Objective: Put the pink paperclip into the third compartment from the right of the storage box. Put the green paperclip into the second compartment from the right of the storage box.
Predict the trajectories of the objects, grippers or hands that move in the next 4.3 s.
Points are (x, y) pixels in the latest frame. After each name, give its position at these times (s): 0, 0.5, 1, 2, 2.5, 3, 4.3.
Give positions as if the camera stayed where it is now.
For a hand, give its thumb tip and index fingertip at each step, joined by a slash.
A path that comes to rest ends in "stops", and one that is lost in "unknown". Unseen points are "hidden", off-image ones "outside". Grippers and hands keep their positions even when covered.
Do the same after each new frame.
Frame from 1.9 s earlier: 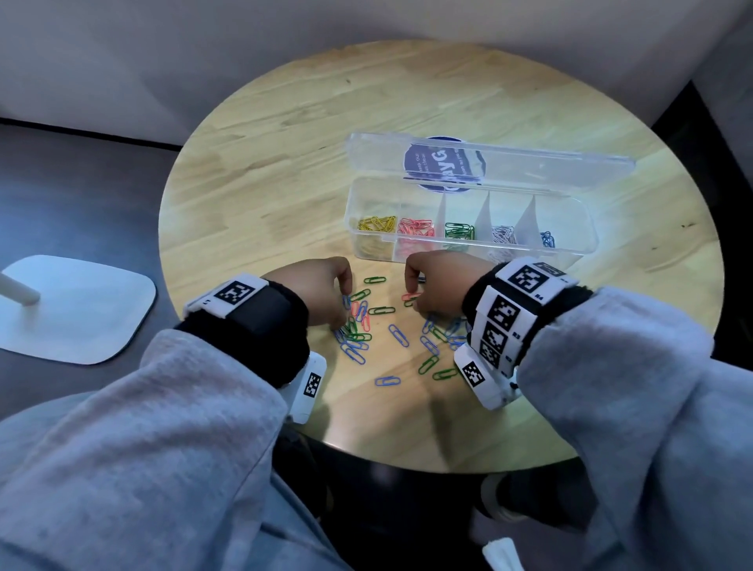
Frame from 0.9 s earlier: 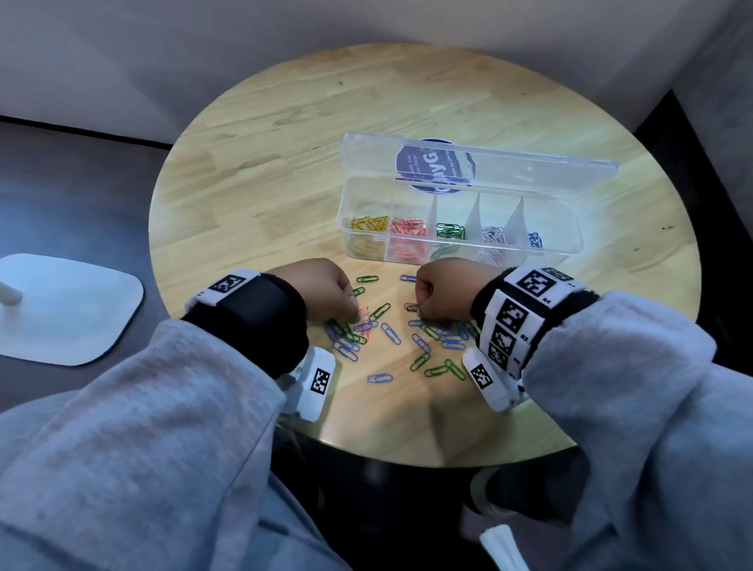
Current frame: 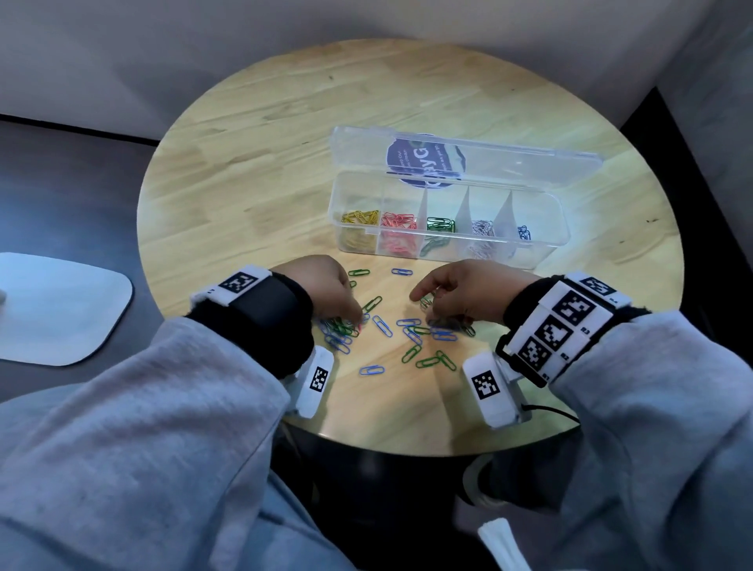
bunch of pink paperclips: hidden hidden hidden (344, 269) (356, 246) (403, 189) (404, 218)
bunch of pink paperclips: hidden hidden hidden hidden (433, 277) (428, 200) (405, 221)
left hand: (365, 321)/(347, 313) (378, 334)/(364, 327) (366, 328)/(348, 317) (359, 255)/(359, 250) (366, 228)/(369, 218) (403, 172)/(415, 162) (341, 279)/(360, 268)
right hand: (430, 316)/(415, 307) (424, 299)/(429, 321) (435, 300)/(456, 287) (433, 314)/(438, 314) (429, 259)/(416, 252) (436, 196)/(423, 180) (444, 293)/(435, 280)

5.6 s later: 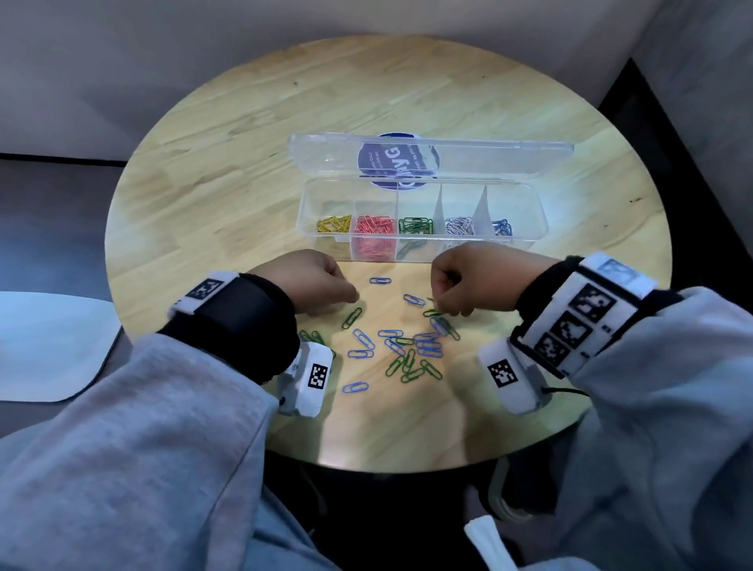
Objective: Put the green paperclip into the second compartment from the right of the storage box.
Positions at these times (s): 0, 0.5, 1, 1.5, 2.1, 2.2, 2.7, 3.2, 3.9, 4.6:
bunch of green paperclips: hidden hidden (324, 275) hidden hidden hidden hidden (281, 302) (287, 306) (294, 310)
bunch of green paperclips: hidden (496, 299) hidden hidden hidden hidden hidden (465, 312) (465, 327) (466, 337)
left hand: (357, 295)/(349, 298) (358, 327)/(349, 325) (334, 267)/(327, 257) (349, 291)/(342, 283) (342, 303)/(343, 296) (339, 308)/(340, 303) (344, 301)/(336, 302) (291, 289)/(291, 289) (317, 348)/(323, 337) (317, 296)/(316, 300)
right hand: (443, 304)/(439, 303) (474, 289)/(476, 287) (447, 335)/(442, 307) (445, 319)/(435, 312) (451, 336)/(444, 328) (451, 336)/(446, 329) (455, 332)/(452, 324) (446, 310)/(429, 315) (424, 312)/(439, 323) (419, 324)/(439, 326)

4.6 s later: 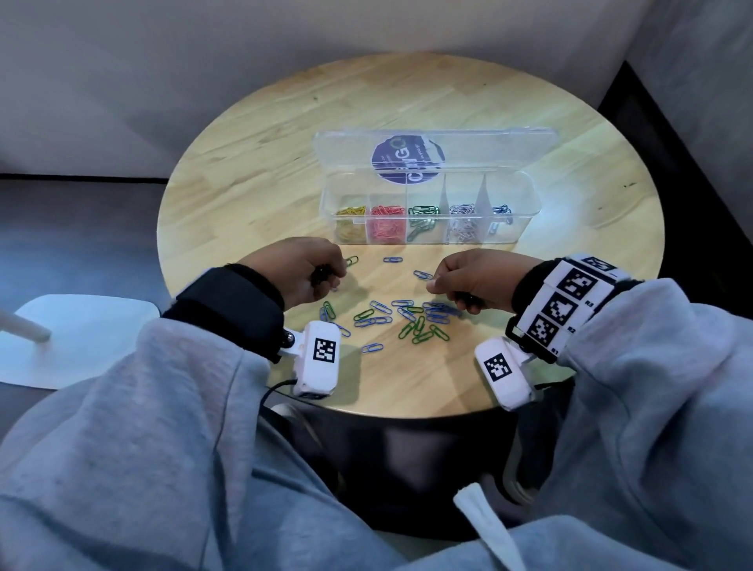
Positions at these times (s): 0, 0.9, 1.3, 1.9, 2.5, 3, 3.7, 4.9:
bunch of green paperclips: (319, 276) (310, 264) hidden hidden (363, 250) hidden hidden (362, 240)
bunch of green paperclips: (468, 299) hidden hidden hidden (497, 263) (473, 293) hidden (480, 286)
left hand: (338, 265)/(337, 266) (321, 256)/(328, 259) (334, 305)/(316, 303) (368, 290)/(357, 290) (369, 239)/(368, 234) (408, 298)/(402, 297) (413, 333)/(402, 322) (372, 233)/(393, 223)
right hand: (427, 290)/(444, 290) (398, 307)/(399, 302) (373, 314)/(365, 310) (392, 312)/(394, 306) (475, 256)/(478, 237) (456, 283)/(452, 289) (443, 334)/(444, 328) (456, 284)/(445, 276)

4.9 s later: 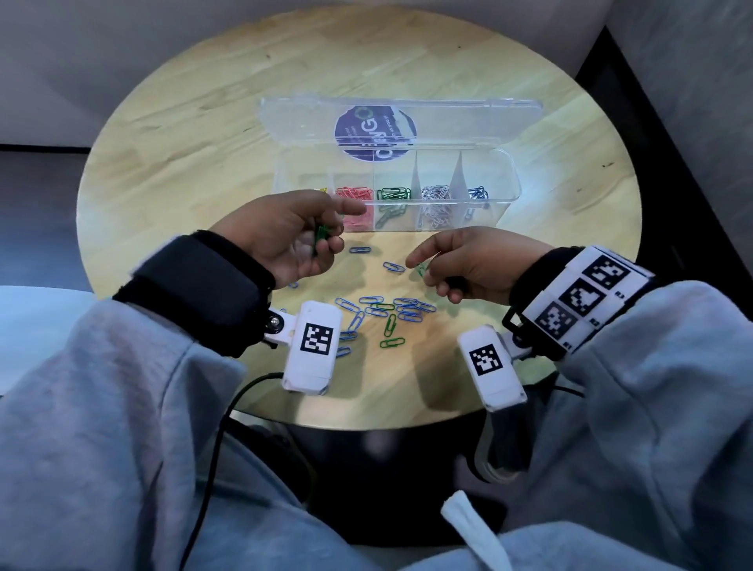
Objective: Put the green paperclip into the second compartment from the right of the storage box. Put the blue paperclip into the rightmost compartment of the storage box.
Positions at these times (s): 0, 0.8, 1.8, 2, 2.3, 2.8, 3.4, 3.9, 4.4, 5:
bunch of green paperclips: (321, 233) hidden hidden hidden hidden (326, 240) (321, 242) (356, 177) (393, 197) (393, 197)
bunch of green paperclips: (455, 283) hidden hidden hidden hidden (452, 271) (438, 225) (414, 174) (396, 197) (396, 197)
left hand: (333, 225)/(356, 213) (370, 299)/(380, 289) (371, 313)/(373, 308) (369, 313)/(372, 309) (369, 277)/(366, 272) (346, 237)/(332, 223) (342, 230)/(329, 217) (382, 118)/(386, 144) (384, 107)/(399, 140) (272, 284)/(285, 270)
right hand: (429, 280)/(417, 273) (396, 341)/(387, 325) (416, 341)/(413, 341) (423, 338)/(421, 338) (430, 299)/(435, 291) (433, 269)/(420, 256) (459, 232)/(422, 208) (431, 172)/(412, 145) (428, 160)/(408, 152) (417, 277)/(410, 266)

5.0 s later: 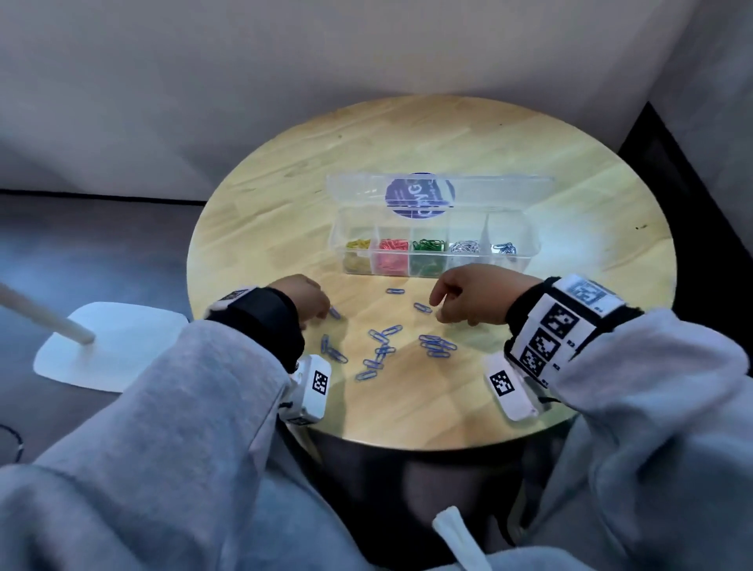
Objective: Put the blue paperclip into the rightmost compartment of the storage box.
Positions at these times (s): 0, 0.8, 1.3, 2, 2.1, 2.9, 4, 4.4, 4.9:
bunch of blue paperclips: hidden hidden (320, 298) hidden hidden (311, 297) hidden hidden (354, 284)
bunch of blue paperclips: hidden hidden hidden (484, 298) (485, 303) hidden (463, 295) (473, 306) hidden
left hand: (320, 313)/(331, 302) (337, 333)/(330, 330) (334, 294)/(347, 293) (328, 357)/(336, 345) (328, 366)/(333, 354) (329, 295)/(317, 281) (328, 348)/(304, 334) (348, 332)/(343, 326) (372, 275)/(381, 275)
right hand: (438, 316)/(434, 306) (436, 324)/(427, 325) (446, 334)/(444, 335) (480, 292)/(466, 294) (471, 292)/(458, 299) (441, 343)/(439, 343) (454, 283)/(460, 285) (462, 298)/(466, 292) (446, 341)/(443, 335)

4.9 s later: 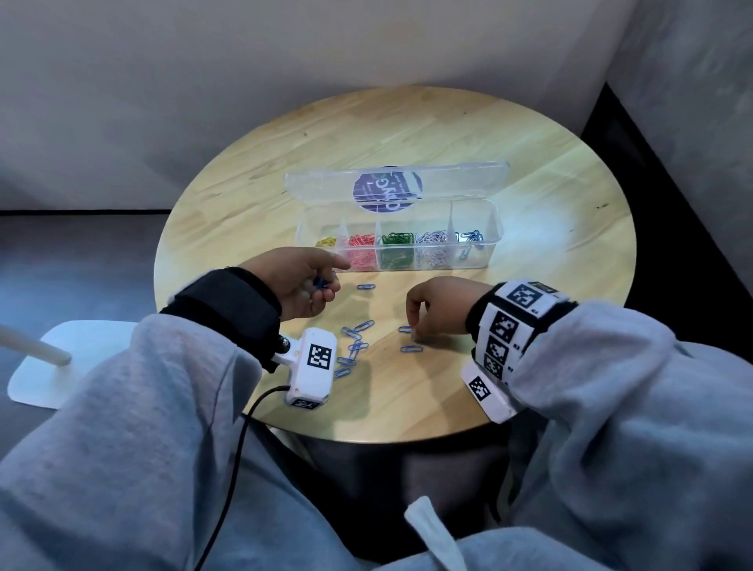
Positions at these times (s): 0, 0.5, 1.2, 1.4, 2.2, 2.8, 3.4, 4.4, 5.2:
bunch of blue paperclips: hidden hidden (460, 296) (461, 285) hidden hidden (437, 299) hidden hidden
left hand: (337, 272)/(345, 272) (334, 321)/(339, 313) (353, 335)/(349, 329) (369, 314)/(361, 306) (359, 299)/(352, 302) (370, 335)/(364, 330) (325, 285)/(326, 285) (369, 352)/(352, 342) (311, 279)/(305, 273)
right hand: (416, 332)/(413, 327) (410, 335)/(414, 330) (444, 289)/(443, 288) (452, 273)/(436, 277) (412, 350)/(425, 336) (431, 349)/(430, 348) (415, 294)/(424, 288) (379, 285)/(404, 286) (381, 302)/(383, 299)

